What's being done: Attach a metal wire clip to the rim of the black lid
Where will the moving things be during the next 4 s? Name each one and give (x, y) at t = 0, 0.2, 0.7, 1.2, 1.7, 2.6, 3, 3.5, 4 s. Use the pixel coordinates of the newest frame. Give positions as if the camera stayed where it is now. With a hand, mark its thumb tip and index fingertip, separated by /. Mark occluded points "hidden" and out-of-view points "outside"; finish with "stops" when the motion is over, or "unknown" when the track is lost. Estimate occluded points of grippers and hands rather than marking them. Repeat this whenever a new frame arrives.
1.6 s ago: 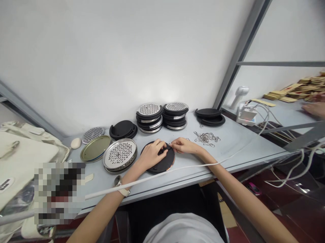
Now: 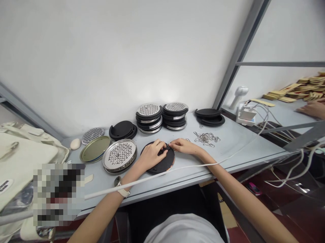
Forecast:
right hand: (170, 145)/(178, 149) (170, 145)/(177, 150) (169, 145)/(175, 151) (169, 144)/(175, 152) (169, 144)/(173, 152) (169, 144)/(175, 152) (169, 144)/(173, 152) (170, 145)/(171, 150) (169, 144)/(174, 152)

